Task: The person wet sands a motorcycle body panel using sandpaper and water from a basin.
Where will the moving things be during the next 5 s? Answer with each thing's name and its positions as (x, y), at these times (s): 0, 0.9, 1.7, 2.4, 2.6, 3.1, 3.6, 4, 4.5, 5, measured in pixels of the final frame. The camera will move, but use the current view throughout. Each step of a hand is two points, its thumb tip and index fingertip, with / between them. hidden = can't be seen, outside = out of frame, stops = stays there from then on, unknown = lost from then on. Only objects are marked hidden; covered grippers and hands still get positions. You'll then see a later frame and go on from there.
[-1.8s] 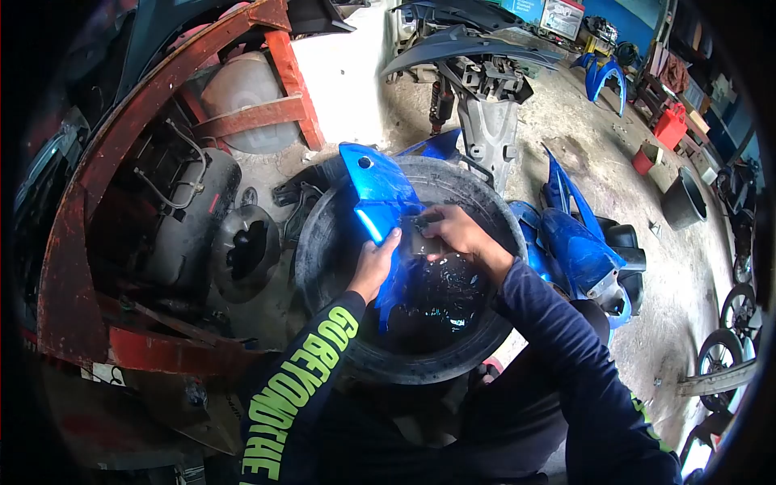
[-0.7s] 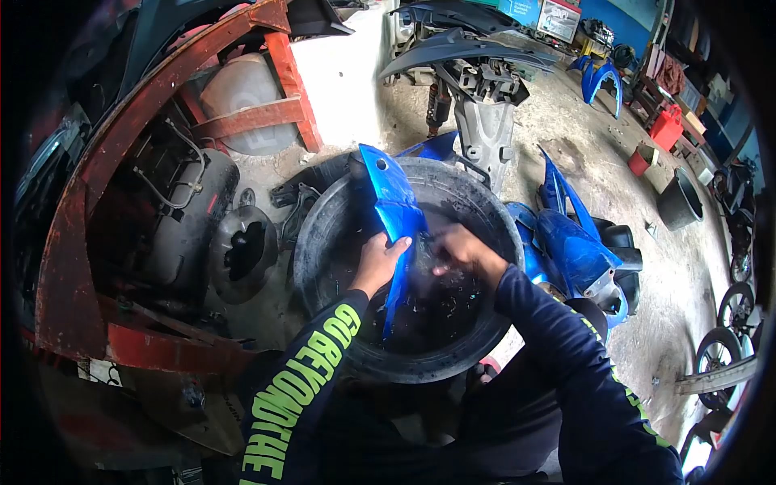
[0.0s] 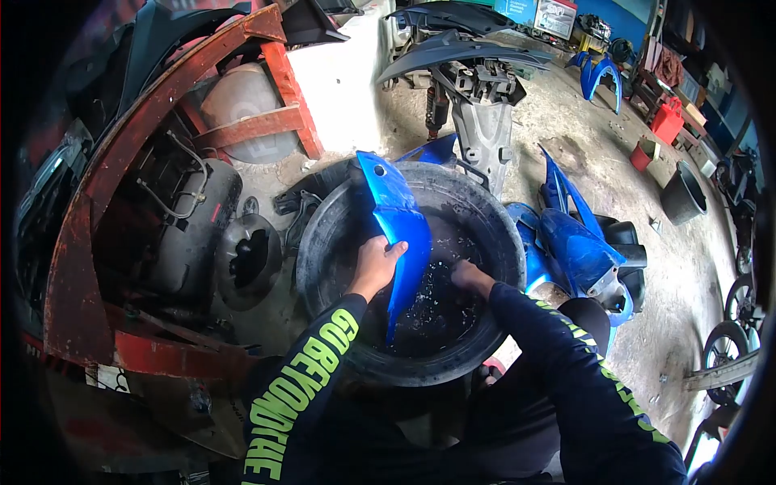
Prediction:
blue motorcycle body panel: (403, 233) (394, 234) (404, 238) (390, 226) (396, 237) (399, 234) (397, 230) (390, 216) (397, 221) (424, 193)
small gray sandpaper piece: hidden hidden (430, 194) (437, 194) (439, 194) (431, 194) (422, 193) (400, 216) (409, 192) (384, 193)
left hand: (403, 241)/(396, 247) (391, 243)/(389, 234) (388, 227)/(390, 216) (341, 211)/(347, 204) (340, 206)/(353, 201) (390, 238)/(383, 202) (377, 211)/(382, 199) (375, 216)/(382, 203) (419, 260)/(406, 217) (432, 268)/(423, 234)
right hand: (452, 273)/(453, 270) (454, 271)/(457, 268) (442, 207)/(429, 187) (415, 274)/(391, 249) (448, 213)/(437, 192) (448, 198)/(445, 178) (424, 218)/(415, 194) (418, 238)/(406, 210) (422, 220)/(408, 195) (404, 226)/(389, 192)

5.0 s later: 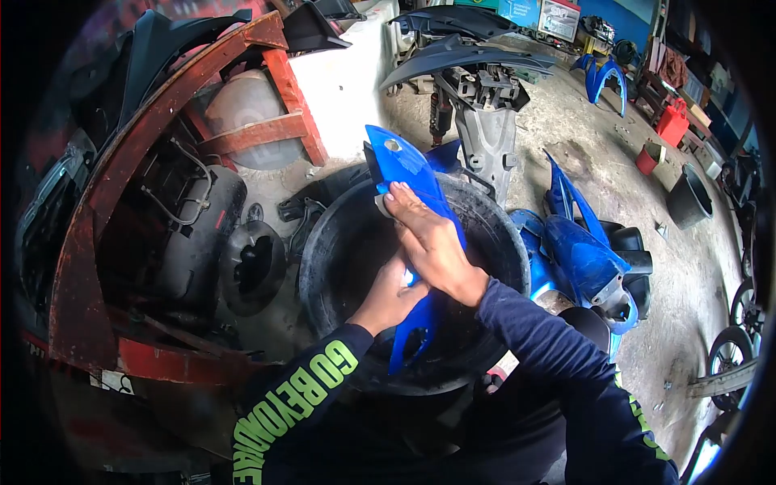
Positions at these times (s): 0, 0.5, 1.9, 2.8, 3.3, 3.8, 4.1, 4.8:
blue motorcycle body panel: (424, 204) (421, 208) (406, 288) (395, 292) (389, 277) (403, 261) stops
small gray sandpaper piece: (383, 205) (376, 237) (416, 232) (417, 241) (409, 238) (431, 202) (432, 202) (422, 209)
left hand: (432, 280)/(424, 245) (417, 278)/(418, 243) (391, 283)/(397, 263) (377, 262)/(359, 258) (366, 249)/(349, 242) (379, 250)/(356, 237) (380, 240)/(363, 233) (381, 240)/(363, 230)
right hand: (403, 238)/(388, 204) (402, 253)/(381, 221) (432, 250)/(418, 225) (430, 255)/(418, 232) (431, 254)/(418, 224) (444, 238)/(431, 200) (444, 237)/(431, 203) (444, 229)/(428, 200)

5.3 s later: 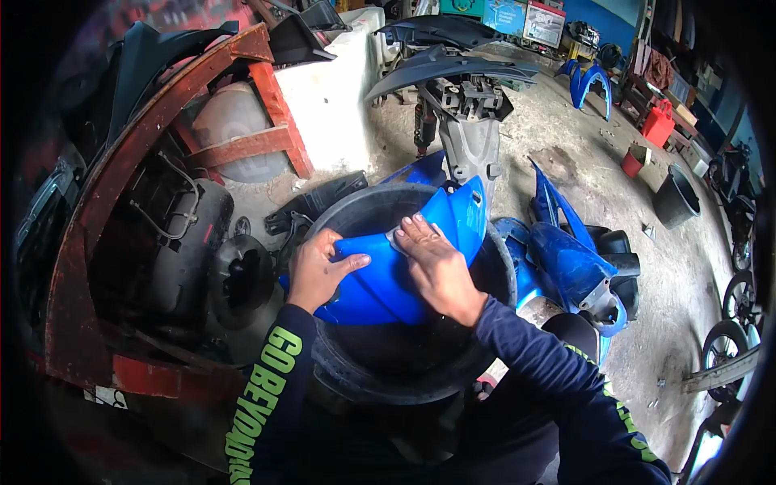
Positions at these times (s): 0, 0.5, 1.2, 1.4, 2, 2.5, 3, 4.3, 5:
blue motorcycle body panel: (386, 274) (386, 274) (380, 271) (379, 272) (379, 287) (385, 282) (387, 284) (385, 288) (391, 260)
small gray sandpaper piece: (394, 238) (400, 225) (396, 220) (392, 225) (391, 235) (408, 215) (419, 212) (389, 252) (392, 205)
right hand: (418, 247)/(404, 219) (419, 254)/(403, 222) (418, 243)/(404, 209) (415, 251)/(397, 218) (413, 258)/(396, 228) (418, 247)/(404, 218) (427, 238)/(418, 211) (414, 262)/(401, 233) (410, 229)/(396, 195)

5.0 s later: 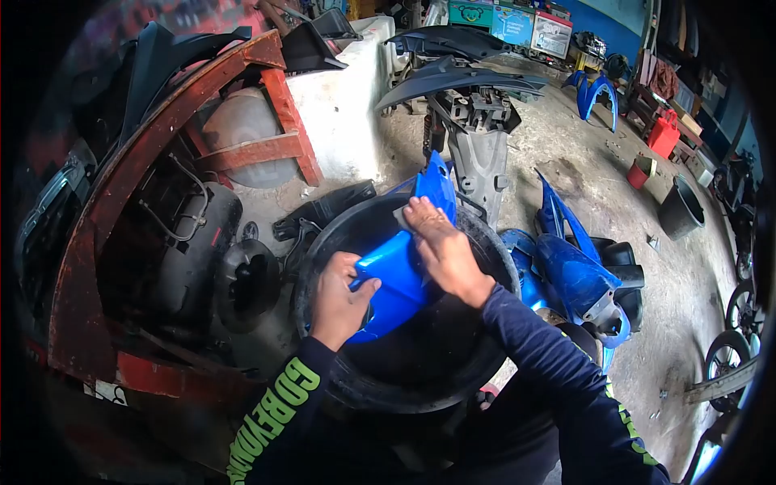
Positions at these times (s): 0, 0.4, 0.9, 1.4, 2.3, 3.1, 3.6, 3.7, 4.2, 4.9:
blue motorcycle body panel: (400, 269) (397, 276) (400, 267) (402, 266) (431, 240) (433, 241) (436, 231) (434, 237) (434, 239) (404, 266)
small gray sandpaper piece: (403, 216) (391, 236) (402, 221) (401, 224) (373, 262) (377, 256) (386, 238) (377, 261) (372, 267) (402, 222)
left hand: (374, 276)/(362, 260) (381, 278)/(370, 264) (385, 279)/(375, 265) (385, 278)/(379, 263) (383, 281)/(380, 272) (381, 274)/(376, 260) (383, 271)/(382, 254) (383, 272)/(382, 255) (383, 274)/(382, 261) (383, 278)/(382, 265)
right hand: (419, 240)/(406, 206) (414, 267)/(393, 235) (410, 262)/(395, 230) (417, 255)/(403, 223) (401, 277)/(386, 248) (405, 281)/(389, 247) (406, 272)/(391, 239) (405, 272)/(390, 239) (406, 268)/(389, 242) (414, 258)/(401, 225)

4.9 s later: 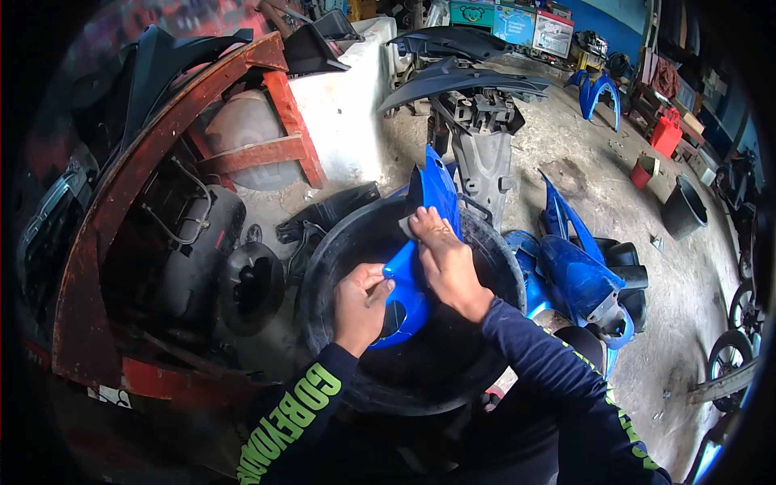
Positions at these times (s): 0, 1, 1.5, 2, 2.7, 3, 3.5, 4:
blue motorcycle body panel: (410, 269) (439, 241) (437, 243) (439, 242) (411, 269) (411, 265) (439, 218) (439, 239)
small gray sandpaper piece: (407, 226) (381, 275) (376, 276) (382, 266) (412, 222) (414, 218) (396, 239) (382, 274)
right hand: (420, 262)/(407, 228) (414, 279)/(398, 246) (411, 284)/(393, 253) (410, 284)/(396, 254) (423, 255)/(413, 222) (422, 256)/(409, 224) (418, 257)/(406, 228) (414, 276)/(399, 245)

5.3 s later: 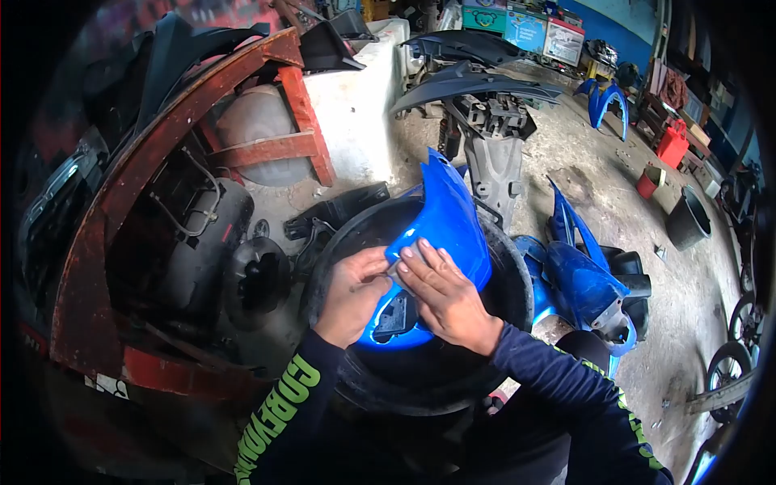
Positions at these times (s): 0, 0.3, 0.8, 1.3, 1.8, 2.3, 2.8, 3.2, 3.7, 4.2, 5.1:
blue motorcycle body panel: (443, 233) (440, 227) (444, 230) (423, 274) (417, 281) (452, 241) (454, 242) (424, 269) (420, 270) (454, 228) (454, 225)
small gray sandpaper piece: (396, 272) (400, 269) (404, 269) (420, 231) (406, 248) (393, 269) (394, 274) (426, 230) (420, 236) (409, 251) (411, 243)
left hand: (395, 275)/(400, 244) (399, 278)/(409, 246) (399, 281)/(410, 246) (402, 290)/(412, 263) stops
right hand: (419, 294)/(398, 261) (424, 289)/(402, 255) (428, 286)/(405, 255) (444, 252)/(427, 224) (436, 263)/(417, 236) (429, 277)/(411, 245) (431, 278)/(413, 247) (441, 260)/(429, 229) (438, 262)/(426, 229) (434, 272)/(421, 241) (433, 272)/(423, 236)

